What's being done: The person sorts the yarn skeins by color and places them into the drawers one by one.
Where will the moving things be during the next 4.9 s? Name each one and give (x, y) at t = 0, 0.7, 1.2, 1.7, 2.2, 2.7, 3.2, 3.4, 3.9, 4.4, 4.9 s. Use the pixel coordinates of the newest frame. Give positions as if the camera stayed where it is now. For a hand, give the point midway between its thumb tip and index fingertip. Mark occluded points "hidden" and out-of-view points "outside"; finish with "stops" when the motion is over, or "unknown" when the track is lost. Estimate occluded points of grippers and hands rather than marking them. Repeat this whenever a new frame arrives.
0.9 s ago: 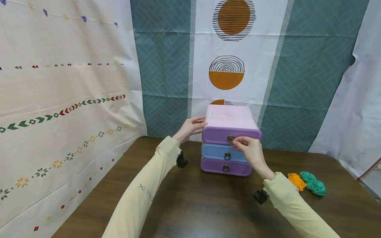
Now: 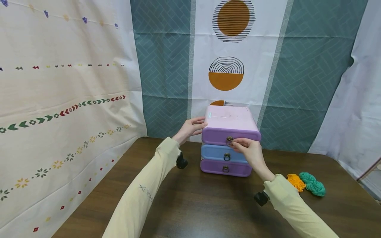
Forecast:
right hand: (231, 142) (232, 151) (230, 156) (229, 158) (228, 160) (227, 159) (226, 160) (226, 160) (226, 160) (226, 160) (227, 163)

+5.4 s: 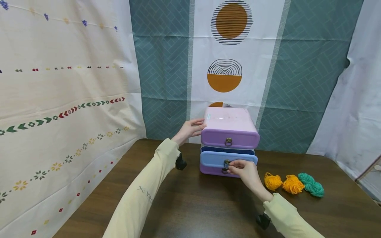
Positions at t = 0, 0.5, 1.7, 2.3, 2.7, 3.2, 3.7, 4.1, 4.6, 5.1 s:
right hand: (228, 167) (227, 171) (228, 176) (228, 177) (230, 177) (237, 176) (248, 173) (265, 167) (275, 163) (279, 165)

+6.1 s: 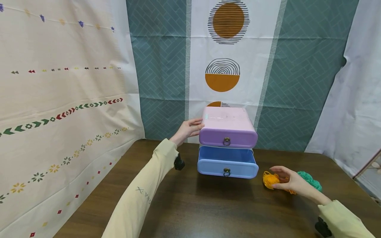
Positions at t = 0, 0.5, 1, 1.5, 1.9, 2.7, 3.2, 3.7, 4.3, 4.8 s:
small orange yarn skein: (271, 180) (272, 181) (271, 180) (272, 179) (272, 172) (269, 162) (258, 155) (239, 152) (224, 151) (216, 150)
right hand: (271, 177) (268, 179) (267, 182) (269, 179) (269, 172) (268, 163) (257, 154) (238, 152) (223, 150) (215, 149)

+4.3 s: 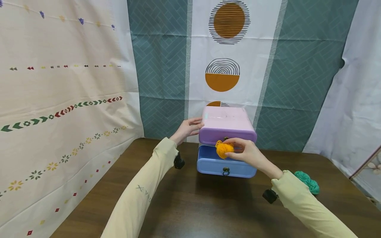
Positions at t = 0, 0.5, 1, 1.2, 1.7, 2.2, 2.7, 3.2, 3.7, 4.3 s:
small orange yarn skein: (224, 150) (217, 150) (212, 150) (211, 151) (214, 157) stops
right hand: (223, 150) (215, 149) (210, 148) (209, 149) (209, 150) (213, 150) (222, 151) (235, 153) (257, 151) (271, 153)

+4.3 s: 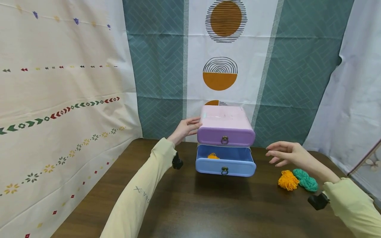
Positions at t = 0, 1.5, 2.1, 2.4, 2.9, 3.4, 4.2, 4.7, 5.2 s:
loose orange yarn skein: (288, 180) (288, 180) (289, 181) (287, 181) (284, 181) (282, 176) (278, 164) (275, 158) (269, 155)
right hand: (269, 151) (289, 176) (289, 182) (286, 182) (282, 182) (283, 178) (279, 163) (276, 158) (271, 155)

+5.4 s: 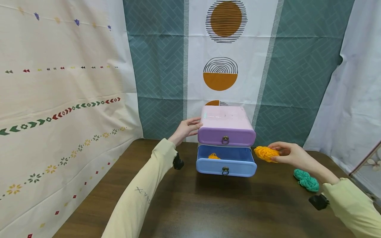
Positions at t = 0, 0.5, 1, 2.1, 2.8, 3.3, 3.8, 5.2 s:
loose orange yarn skein: (267, 154) (258, 152) (246, 151) (236, 161) stops
right hand: (268, 153) (259, 151) (248, 151) (240, 152) (241, 150) (236, 161) (232, 169) (227, 176)

